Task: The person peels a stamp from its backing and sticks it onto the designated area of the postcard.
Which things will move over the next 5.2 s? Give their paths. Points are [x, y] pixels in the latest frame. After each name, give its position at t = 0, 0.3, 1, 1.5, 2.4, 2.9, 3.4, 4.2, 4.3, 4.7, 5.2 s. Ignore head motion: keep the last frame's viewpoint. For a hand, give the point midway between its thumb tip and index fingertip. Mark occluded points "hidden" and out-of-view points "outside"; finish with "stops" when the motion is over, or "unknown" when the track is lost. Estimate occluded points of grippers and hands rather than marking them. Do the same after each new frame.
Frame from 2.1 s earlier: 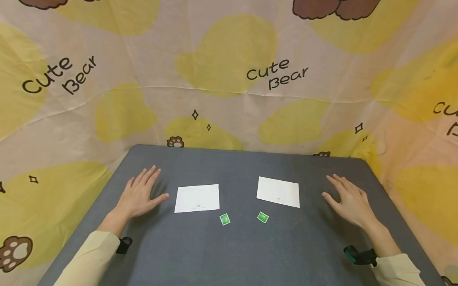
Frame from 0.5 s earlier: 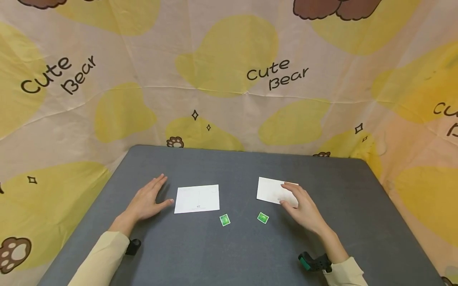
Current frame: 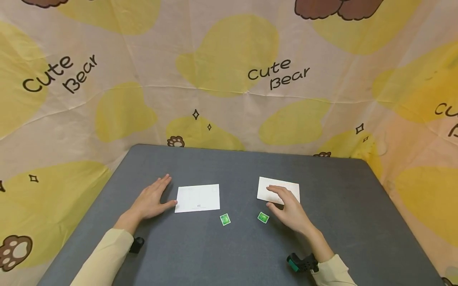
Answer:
right hand: [265, 197] [256, 199] [238, 210] [228, 214] [223, 218] stops

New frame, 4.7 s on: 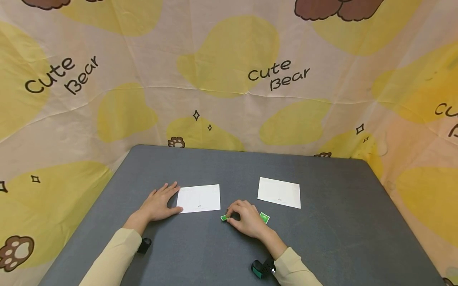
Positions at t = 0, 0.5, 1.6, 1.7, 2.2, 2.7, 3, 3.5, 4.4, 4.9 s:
green postage stamp: [224, 218] [224, 217] [228, 215] [229, 214] [234, 210] [236, 207] [239, 204] [242, 202] [245, 199] [244, 199]
right hand: [225, 220] [226, 219] [229, 215] [230, 214] [236, 209] [238, 206] [241, 203] [245, 201] stops

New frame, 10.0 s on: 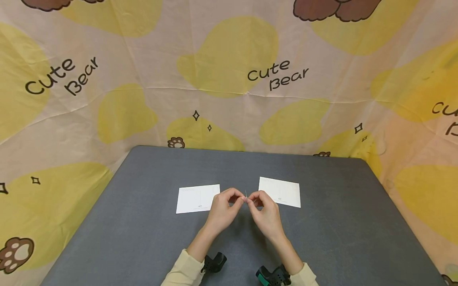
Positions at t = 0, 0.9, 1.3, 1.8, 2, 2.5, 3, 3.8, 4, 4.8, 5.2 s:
green postage stamp: [245, 197] [244, 199] [243, 199] [241, 198] [239, 197] [238, 196] [237, 196] [233, 195] stops
small white backing paper: hidden [247, 199] [247, 199] [248, 198] [248, 198] [248, 200] [246, 203] [241, 214] [240, 216] [240, 219] [241, 220]
left hand: [242, 200] [239, 200] [238, 200] [233, 199] [232, 198] [230, 198] [229, 197] [225, 196] stops
right hand: [246, 201] [247, 202] [248, 201] [250, 201] [250, 201] [250, 203] [248, 206] [244, 216] [242, 218] stops

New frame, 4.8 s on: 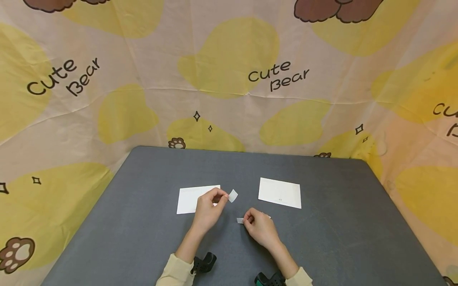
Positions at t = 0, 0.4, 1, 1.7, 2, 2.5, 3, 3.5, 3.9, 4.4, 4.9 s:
green postage stamp: [233, 196] [233, 196] [233, 197] [238, 199] [239, 201] [242, 204] stops
left hand: [225, 197] [225, 198] [225, 198] [230, 201] [231, 202] [234, 204] stops
right hand: [243, 221] [244, 221] [247, 219] [248, 209] [248, 207] [248, 204] [244, 204] [246, 206] stops

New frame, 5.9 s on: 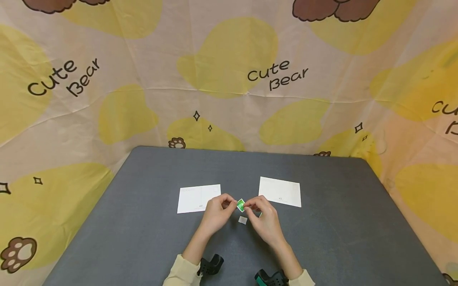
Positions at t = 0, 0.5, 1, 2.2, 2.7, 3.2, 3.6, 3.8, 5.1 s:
left hand: [234, 205] [232, 202] [234, 201] [237, 208] [237, 206] [236, 206] [237, 211] [238, 212] [223, 204]

